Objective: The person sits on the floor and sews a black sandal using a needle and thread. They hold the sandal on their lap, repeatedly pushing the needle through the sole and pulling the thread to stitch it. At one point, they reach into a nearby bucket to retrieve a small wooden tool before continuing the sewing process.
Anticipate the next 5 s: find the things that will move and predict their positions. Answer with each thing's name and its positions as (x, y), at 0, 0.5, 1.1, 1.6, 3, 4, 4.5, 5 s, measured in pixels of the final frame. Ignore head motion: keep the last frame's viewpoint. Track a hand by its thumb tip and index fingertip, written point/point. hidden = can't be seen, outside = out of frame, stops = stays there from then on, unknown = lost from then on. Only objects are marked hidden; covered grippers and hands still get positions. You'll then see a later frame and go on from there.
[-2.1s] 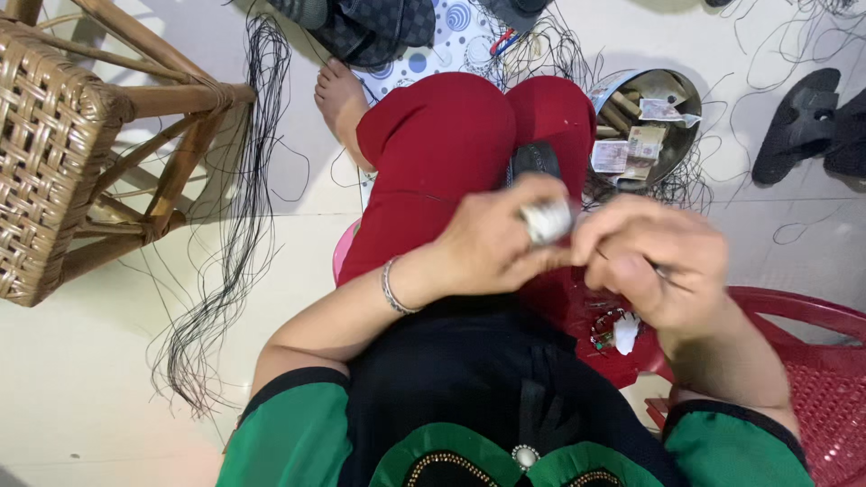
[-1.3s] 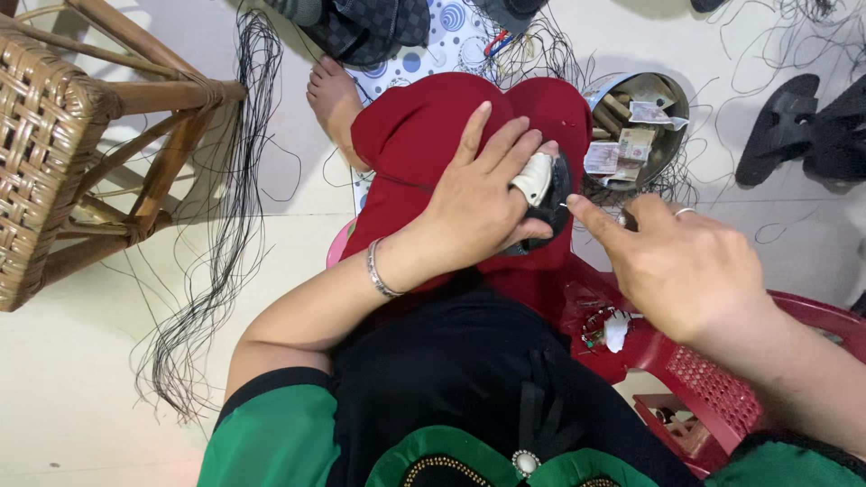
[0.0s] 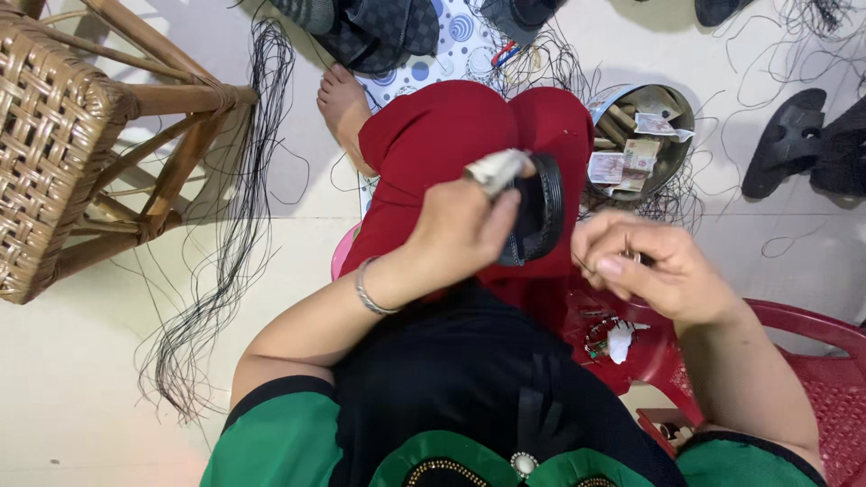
sewing awl: (629, 256) (619, 251) (608, 246) (659, 194) (590, 212) (807, 134) (753, 156) (669, 192)
left hand: (512, 198)/(528, 169) (464, 221)/(472, 226) (354, 60)/(400, 86) (335, 145)/(355, 147) (518, 214)/(534, 186) (497, 213)/(502, 191) (326, 55)/(390, 16) (552, 244)/(547, 235)
right hand: (599, 268)/(591, 280) outside/(864, 121) (612, 202)/(587, 243) (648, 211)/(639, 152) (570, 221)/(566, 194) (818, 93)/(804, 117) (576, 221)/(568, 222) (629, 206)/(622, 159)

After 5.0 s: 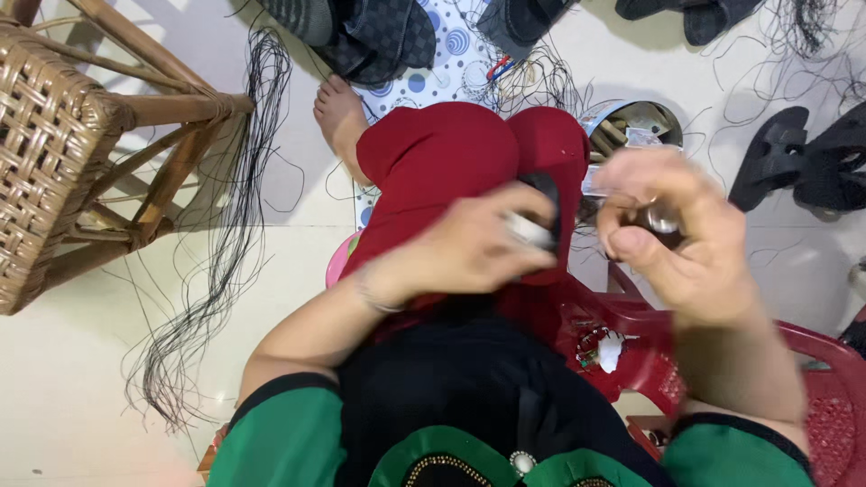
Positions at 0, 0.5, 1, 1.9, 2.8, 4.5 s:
black checkered sandal: (539, 203) (539, 203) (536, 226) (527, 231) (519, 221) (519, 221)
sewing awl: (658, 219) (603, 218) (580, 216) (598, 216) (572, 219) hidden
black sewing thread: hidden (471, 205) (419, 184) hidden (440, 222) (676, 184)
left hand: (546, 265)/(541, 255) (446, 161)/(420, 133) (561, 250)/(535, 174) (537, 245)/(523, 169) (543, 300)/(546, 291) (462, 277)/(444, 283)
right hand: (620, 232)/(613, 186) (599, 244)/(567, 214) (568, 223)/(580, 205) (599, 241)/(561, 217) (578, 236)/(561, 195) unknown

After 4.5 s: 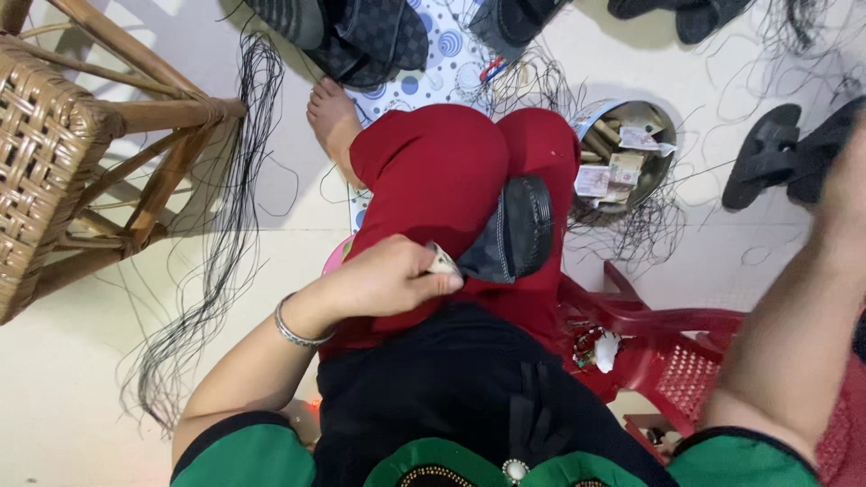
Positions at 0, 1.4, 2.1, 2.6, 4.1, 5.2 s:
black checkered sandal: (514, 230) (538, 255) (543, 259) (549, 238) (536, 238) (540, 242)
sewing awl: hidden (588, 297) (600, 293) (614, 290) (585, 277) (667, 310)
black sewing thread: (677, 180) (398, 230) (408, 234) (415, 237) hidden (417, 215)
left hand: (461, 276)/(442, 282) (237, 223)/(284, 244) (526, 300)/(520, 229) (562, 280)/(567, 209) (487, 261)/(490, 260) (528, 253)/(550, 206)

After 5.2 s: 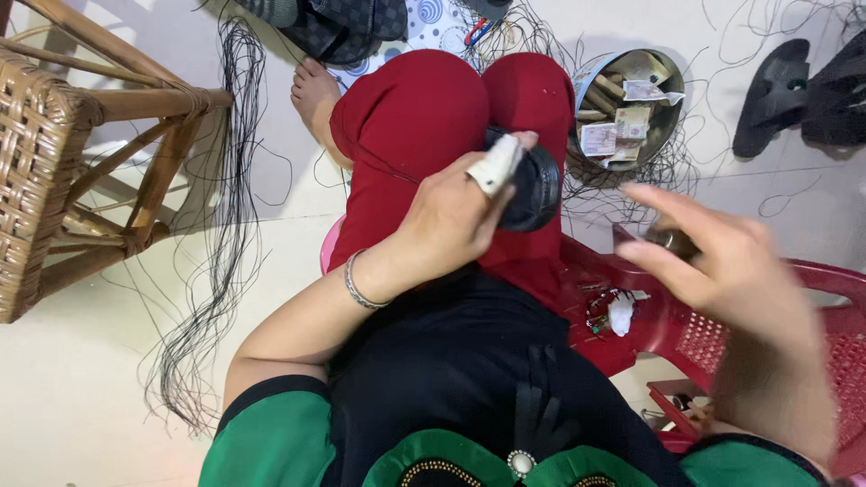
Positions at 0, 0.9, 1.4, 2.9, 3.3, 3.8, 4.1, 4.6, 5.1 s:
black checkered sandal: (525, 184) (512, 187) (512, 187) (525, 179) (525, 180) (523, 186) (520, 154) (515, 185) (521, 176)
sewing awl: (663, 238) hidden hidden (573, 208) (579, 213) (614, 252) (620, 245) (630, 231) (640, 216)
black sewing thread: (399, 173) (424, 179) (439, 183) hidden hidden hidden hidden hidden hidden
left hand: (513, 196)/(529, 140) (473, 264)/(473, 264) (327, 92)/(381, 120) (513, 221)/(517, 190) (525, 223)/(537, 188) (503, 186)/(516, 159) (517, 218)/(496, 243) (436, 173)/(489, 157) (520, 209)/(519, 166)
right hand: (629, 253)/(622, 206) (809, 121)/(860, 110) (599, 184)/(584, 223) (566, 216)/(570, 191) (588, 236)/(568, 208) (582, 246)/(591, 279) (550, 221)/(544, 216) (564, 224)/(572, 196) (608, 197)/(581, 226)

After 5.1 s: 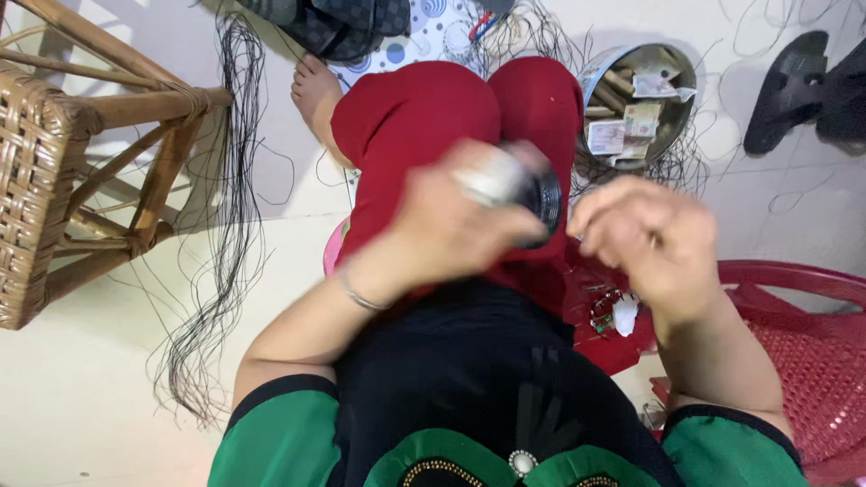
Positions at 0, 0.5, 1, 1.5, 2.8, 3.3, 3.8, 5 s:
sewing awl: (647, 241) (603, 220) (623, 213) (572, 214) (723, 273) (607, 267) hidden hidden
black sewing thread: hidden (425, 188) (402, 178) (407, 191) hidden hidden hidden (405, 188)
left hand: (523, 227)/(523, 182) (283, 112)/(253, 107) (566, 231)/(543, 169) (523, 264)/(532, 253) (458, 168)/(471, 144) (525, 252)/(521, 243) (475, 280)/(445, 288) (214, 142)/(214, 148)
right hand: (614, 222)/(586, 246) (607, 249)/(567, 212) (609, 241)/(595, 210) (573, 232)/(571, 198) (669, 268)/(658, 288) (560, 261)/(541, 248) (838, 110)/outside (531, 238)/(541, 155)

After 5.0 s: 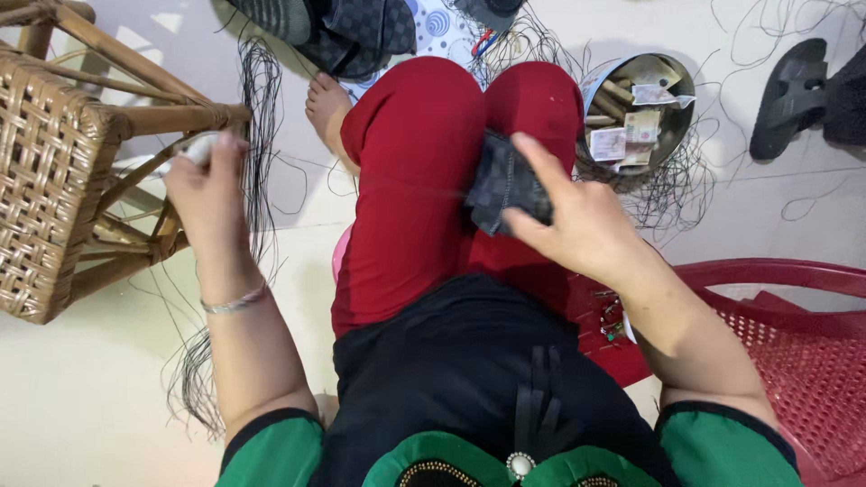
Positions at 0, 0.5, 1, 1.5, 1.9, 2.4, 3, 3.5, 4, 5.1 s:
black checkered sandal: (507, 184) (506, 143) (509, 130) (510, 127) (507, 123) (510, 137) (502, 132) (512, 142) (505, 142) (514, 150)
sewing awl: hidden (566, 250) (593, 251) (600, 256) (572, 237) (560, 233) (559, 233) (624, 250) (616, 259) hidden
black sewing thread: (406, 187) (400, 193) (402, 203) (402, 203) (402, 203) (424, 219) hidden hidden hidden (560, 284)
left hand: (230, 141)/(230, 147) (491, 251)/(480, 237) (528, 258)/(542, 188) (536, 249)/(553, 186) (548, 239)/(554, 180) (534, 278)/(529, 268) (518, 229)/(518, 215) (504, 203)/(517, 172) (510, 212)/(524, 177) (515, 215)/(492, 224)
right hand: (524, 223)/(530, 143) (528, 234)/(565, 186) (588, 264)/(563, 239) (591, 278)/(561, 236) (566, 242)/(571, 227) (563, 239)/(560, 211) (553, 244)/(552, 213) (591, 255)/(581, 231) (587, 238)/(577, 261) (628, 247)/(603, 245)

